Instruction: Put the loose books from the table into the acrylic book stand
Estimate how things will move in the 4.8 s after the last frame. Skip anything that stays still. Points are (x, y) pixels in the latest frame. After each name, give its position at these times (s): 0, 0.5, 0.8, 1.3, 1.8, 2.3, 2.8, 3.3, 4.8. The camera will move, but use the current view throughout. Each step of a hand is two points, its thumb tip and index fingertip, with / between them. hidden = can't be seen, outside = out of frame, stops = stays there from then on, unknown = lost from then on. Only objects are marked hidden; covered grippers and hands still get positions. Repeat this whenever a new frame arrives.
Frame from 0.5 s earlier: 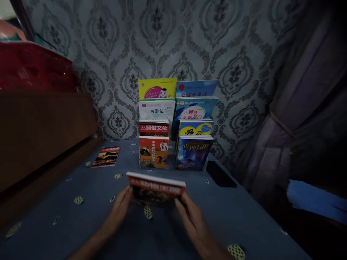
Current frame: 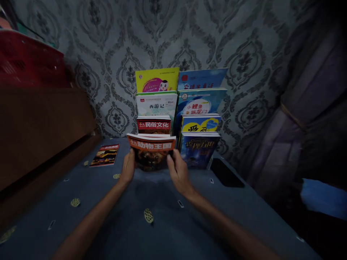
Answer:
orange and black animal book with lion cover: (151, 152) (153, 145) (153, 147) (155, 147) (154, 152) stops
left hand: (133, 148)/(136, 162) (135, 136)/(141, 145) (137, 141)/(140, 147) (139, 143)/(139, 145) (140, 145)/(140, 143) (139, 145)/(142, 147) (140, 145)/(142, 146) (138, 150)/(138, 146) (112, 165)/(111, 160)
right hand: (168, 156)/(163, 155) (167, 144)/(165, 143) (167, 146)/(165, 146) (169, 146)/(167, 146) (168, 153)/(169, 151) (168, 153)/(169, 154) (169, 153)/(169, 154) (169, 153)/(169, 153) (165, 182)/(162, 184)

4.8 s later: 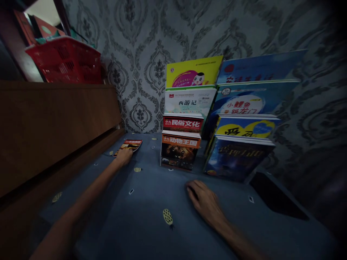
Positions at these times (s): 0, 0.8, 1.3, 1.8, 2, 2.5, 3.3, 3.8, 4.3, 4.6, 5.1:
red and black landmarks book: (128, 147) (149, 200) (166, 214) (164, 213) (164, 212) (164, 212) (164, 212) (164, 212) (163, 214) (161, 218) (152, 194)
left hand: (134, 158)/(133, 154) (144, 190)/(143, 175) (168, 208)/(166, 194) (166, 200)/(161, 184) (167, 196)/(164, 183) (180, 198)/(183, 188) (170, 231)/(188, 231) outside (149, 199)/(153, 191) (151, 199)/(154, 191) (165, 214)/(165, 197)
right hand: (189, 187)/(185, 188) (187, 188)/(182, 188) (173, 203)/(163, 191) (180, 202)/(180, 187) (180, 203)/(179, 188) (180, 203)/(180, 188) (180, 203)/(179, 188) (180, 202)/(179, 188) (181, 202)/(180, 188) (181, 194)/(179, 187) (182, 198)/(174, 195)

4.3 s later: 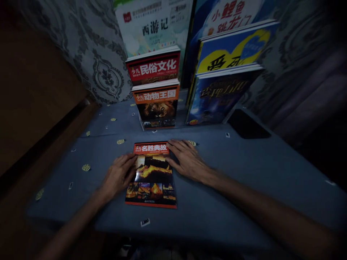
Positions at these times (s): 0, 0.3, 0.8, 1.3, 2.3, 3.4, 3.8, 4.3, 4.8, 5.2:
red and black landmarks book: (151, 173) (150, 176) (137, 161) (137, 161) (134, 166) (143, 158) (143, 159) (142, 159) (141, 162) (143, 162)
left hand: (135, 166)/(139, 157) (138, 164)/(141, 156) (154, 172)/(152, 158) (152, 169)/(152, 164) (117, 162)/(121, 155) (142, 182)/(150, 174) (146, 183)/(150, 174) (143, 178)/(149, 169) (135, 148)/(139, 140) (133, 149)/(135, 140)
right hand: (167, 157)/(165, 145) (167, 150)/(164, 145) (166, 155)/(159, 153) (169, 152)/(162, 148) (163, 169)/(159, 170) (158, 153)/(150, 148) (159, 165)/(152, 159) (159, 193)/(150, 191) (151, 169)/(144, 164) (154, 150)/(150, 140)

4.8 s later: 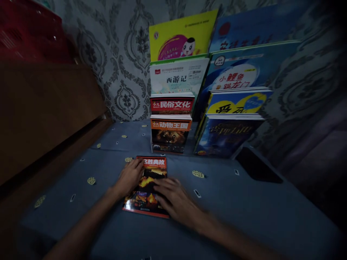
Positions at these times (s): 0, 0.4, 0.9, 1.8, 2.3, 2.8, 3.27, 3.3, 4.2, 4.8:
red and black landmarks book: (148, 185) (149, 186) (149, 188) (169, 197) stops
left hand: (143, 168)/(147, 161) (140, 169)/(143, 161) (142, 163)/(142, 159) (141, 200)/(158, 198) (152, 175)/(158, 167) (170, 172)/(176, 169) (181, 172)/(188, 168) (180, 172)/(188, 168) (180, 192)/(191, 188) (174, 234)/(196, 238)
right hand: (158, 196)/(151, 188) (161, 175)/(158, 163) (165, 194)/(160, 175) (192, 196)/(177, 189) (183, 197)/(173, 190) (184, 197)/(177, 187) (185, 190)/(179, 179) (185, 188)/(180, 176) (190, 181)/(181, 172) (189, 183)/(181, 174)

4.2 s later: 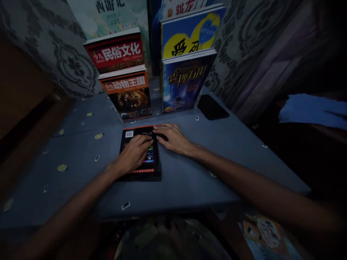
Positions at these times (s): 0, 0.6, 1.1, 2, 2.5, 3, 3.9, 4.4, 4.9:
red and black landmarks book: (139, 152) (138, 153) (138, 140) (134, 141) (136, 140) (125, 147) (127, 142) (128, 147) (124, 144)
left hand: (148, 148)/(157, 142) (145, 180)/(162, 175) (149, 160)/(159, 157) (119, 152)/(128, 146) (128, 147)/(130, 147) (139, 146)/(136, 138) (139, 145)/(139, 142) (122, 141)/(125, 137) (113, 147)/(115, 141)
right hand: (157, 137)/(150, 132) (156, 139)/(150, 134) (155, 139)/(149, 136) (121, 169)/(118, 167) (156, 147)/(150, 146) (132, 198)/(127, 193) (166, 116)/(157, 118) (154, 137)/(149, 138) (141, 133)/(134, 128)

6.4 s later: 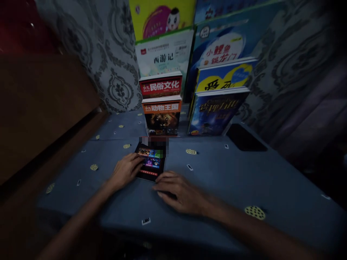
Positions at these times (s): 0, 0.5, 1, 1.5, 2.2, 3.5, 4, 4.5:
red and black landmarks book: (150, 159) (147, 159) (155, 198) (152, 207) (163, 105) (162, 113) (163, 115) (162, 117)
left hand: (142, 163)/(146, 160) (141, 145)/(145, 140) (141, 177)/(146, 167) (129, 203)/(140, 183) (144, 108)/(147, 111) (146, 112)/(147, 117) (147, 118)/(147, 113) (148, 118)/(141, 101)
right hand: (159, 193)/(150, 191) (159, 183)/(152, 173) (178, 227)/(159, 211) (184, 211)/(168, 194) (181, 106)/(176, 104) (179, 111)/(175, 112) (179, 114)/(179, 116) (180, 113)/(179, 107)

